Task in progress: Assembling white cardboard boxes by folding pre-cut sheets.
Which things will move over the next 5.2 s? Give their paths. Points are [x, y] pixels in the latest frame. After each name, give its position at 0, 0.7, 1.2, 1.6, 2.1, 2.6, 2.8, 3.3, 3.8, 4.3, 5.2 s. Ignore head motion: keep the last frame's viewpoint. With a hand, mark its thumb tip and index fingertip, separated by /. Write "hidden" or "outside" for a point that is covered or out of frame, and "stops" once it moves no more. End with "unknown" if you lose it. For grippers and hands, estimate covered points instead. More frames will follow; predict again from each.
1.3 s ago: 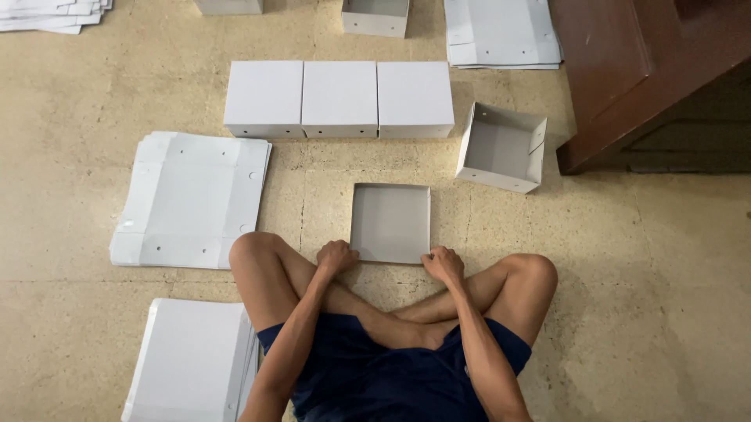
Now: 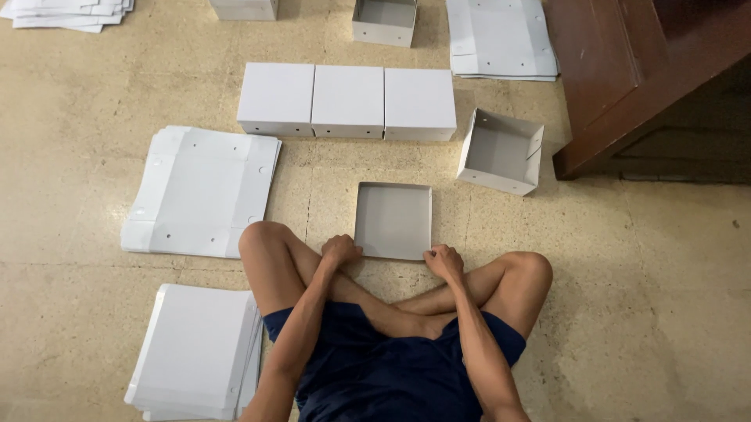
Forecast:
shallow white cardboard box lid: [393, 220] [394, 217] [382, 198] [370, 194] [386, 191] [412, 195] [445, 214] [436, 210] [429, 219] [421, 217] [411, 222]
deep white cardboard box base: [500, 152] [500, 152] [500, 152] [500, 167] [438, 210] [409, 230] stops
left hand: [359, 250]/[349, 253] [361, 243]/[354, 251] [345, 220]/[339, 211] [323, 215]/[323, 211] [334, 217]/[339, 211] [367, 235]/[373, 229] [395, 244]/[400, 237] [368, 229]/[386, 236] [368, 233]/[361, 229] [381, 240]/[372, 242] [373, 243]/[367, 243]
right hand: [428, 255]/[434, 262] [430, 246]/[434, 257] [477, 192]/[496, 171] [474, 200]/[484, 183] [427, 242]/[422, 252] [416, 248]/[406, 256] [427, 237]/[415, 234] [466, 234]/[458, 234] [464, 228]/[467, 230] [457, 226]/[460, 228] [448, 246]/[446, 251]

